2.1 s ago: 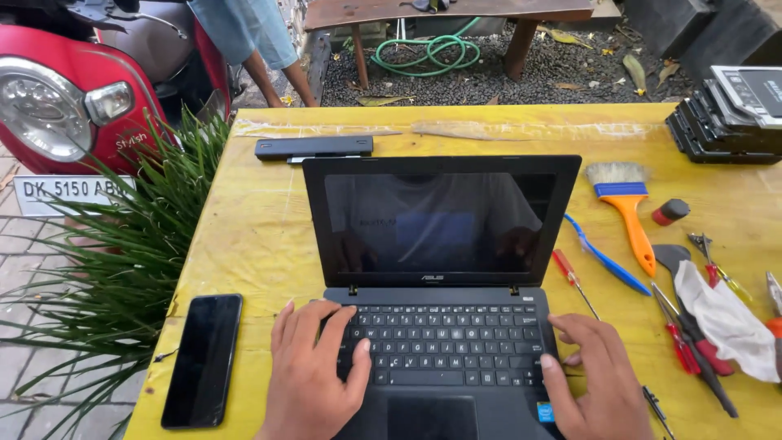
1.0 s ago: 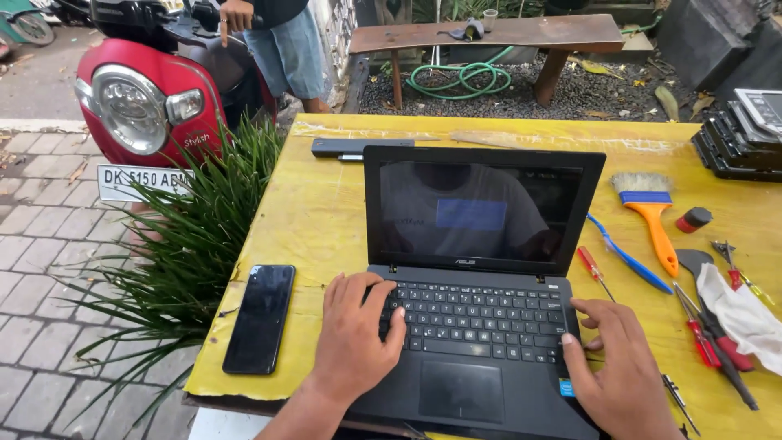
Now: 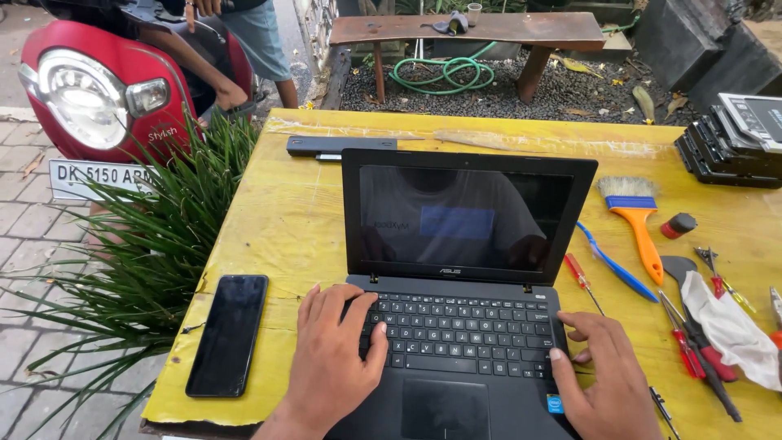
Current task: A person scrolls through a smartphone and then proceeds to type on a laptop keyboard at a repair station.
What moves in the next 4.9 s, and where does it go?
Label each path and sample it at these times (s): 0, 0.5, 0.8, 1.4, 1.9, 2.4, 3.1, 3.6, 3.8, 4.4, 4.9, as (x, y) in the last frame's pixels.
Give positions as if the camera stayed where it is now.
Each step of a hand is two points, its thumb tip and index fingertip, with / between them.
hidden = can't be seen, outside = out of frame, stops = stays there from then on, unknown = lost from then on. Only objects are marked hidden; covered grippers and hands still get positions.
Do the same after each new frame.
right hand: (557, 352)/(558, 316) (558, 351)/(559, 316) (557, 351)/(558, 316) (557, 350)/(560, 313) (558, 350)/(561, 313) (557, 349)/(560, 312) (558, 349)/(561, 312) (559, 351)/(561, 315) (560, 351)/(561, 315) (562, 364)/(553, 349) (592, 347)/(600, 324)

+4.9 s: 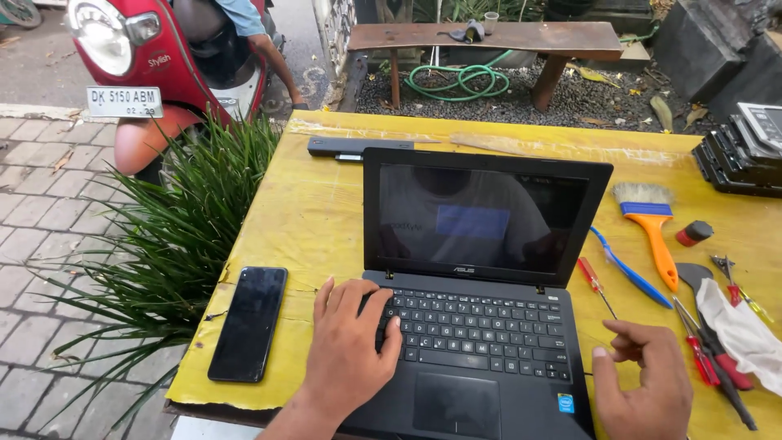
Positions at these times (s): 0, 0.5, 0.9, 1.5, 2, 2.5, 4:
right hand: (603, 347)/(611, 324) (614, 348)/(622, 344) (582, 360)/(579, 367) (569, 382)/(552, 351) (583, 366)/(575, 347) (583, 367)/(579, 381) (579, 368)/(575, 381)

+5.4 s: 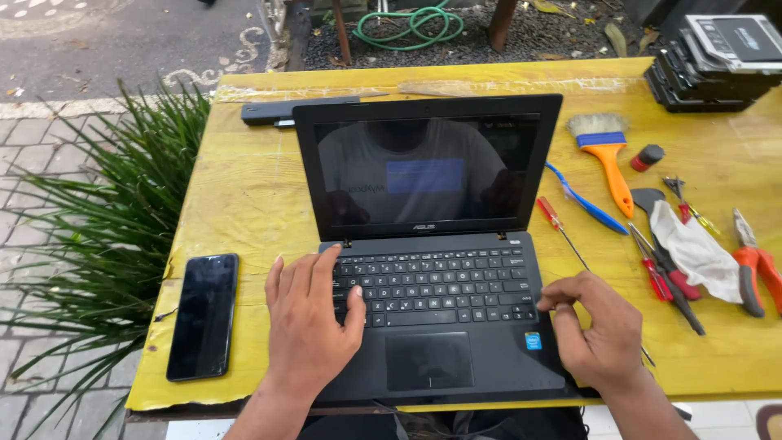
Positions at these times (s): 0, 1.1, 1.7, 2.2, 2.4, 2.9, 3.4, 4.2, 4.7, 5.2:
left hand: (355, 289)/(339, 253) (349, 285)/(339, 257) (346, 285)/(333, 260) (346, 285)/(334, 259) (346, 286)/(335, 261) (350, 283)/(339, 254) (351, 288)/(341, 259) (353, 288)/(345, 259) (344, 286)/(345, 267) (338, 285)/(336, 258)
right hand: (563, 302)/(546, 300) (533, 288)/(530, 247) (528, 291)/(526, 254) (528, 291)/(525, 252) (529, 291)/(526, 253) (527, 289)/(527, 246) (522, 290)/(540, 231) (511, 296)/(512, 242) (528, 291)/(532, 243) (527, 293)/(524, 249)

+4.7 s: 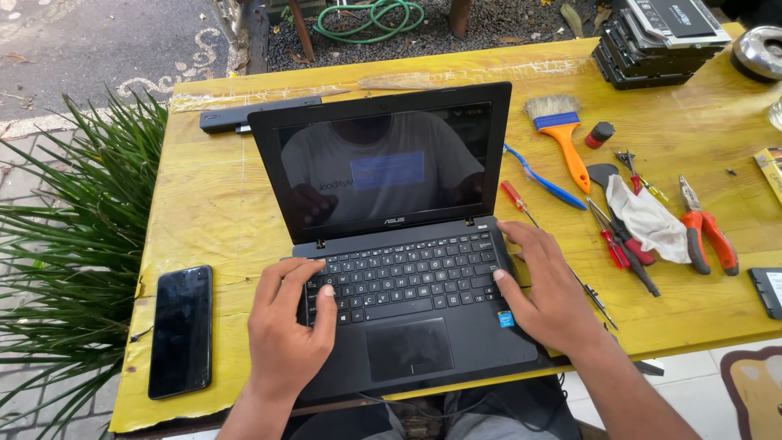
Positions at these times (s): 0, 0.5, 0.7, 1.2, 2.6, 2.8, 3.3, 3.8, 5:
left hand: (322, 286)/(322, 268) (317, 286)/(312, 260) (318, 285)/(306, 258) (328, 284)/(309, 262) (330, 288)/(320, 264) (329, 288)/(320, 264) (330, 289)/(322, 264) (330, 287)/(321, 264) (290, 303)/(302, 296)
right hand: (499, 273)/(500, 228) (499, 275)/(493, 234) (500, 275)/(494, 233) (501, 275)/(495, 232) (532, 284)/(508, 291) (523, 290)/(497, 295) (533, 275)/(505, 280) (520, 276)/(502, 271) unknown

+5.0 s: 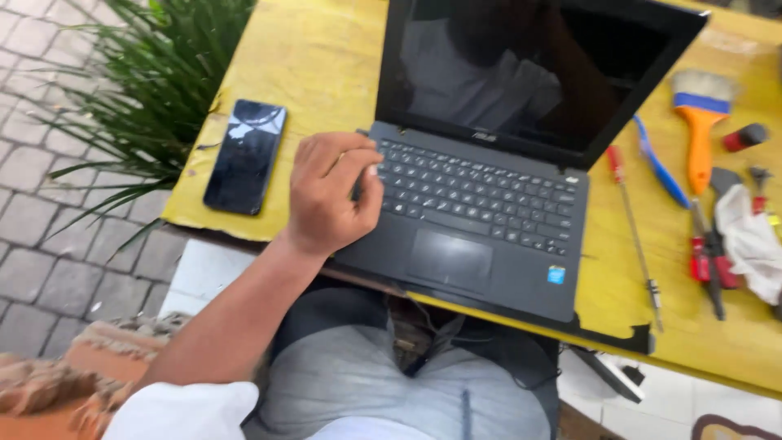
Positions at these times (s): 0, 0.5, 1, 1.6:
left hand: (369, 164)/(382, 162) (371, 191)/(389, 185) (389, 216)/(397, 192) (358, 191)/(364, 167)

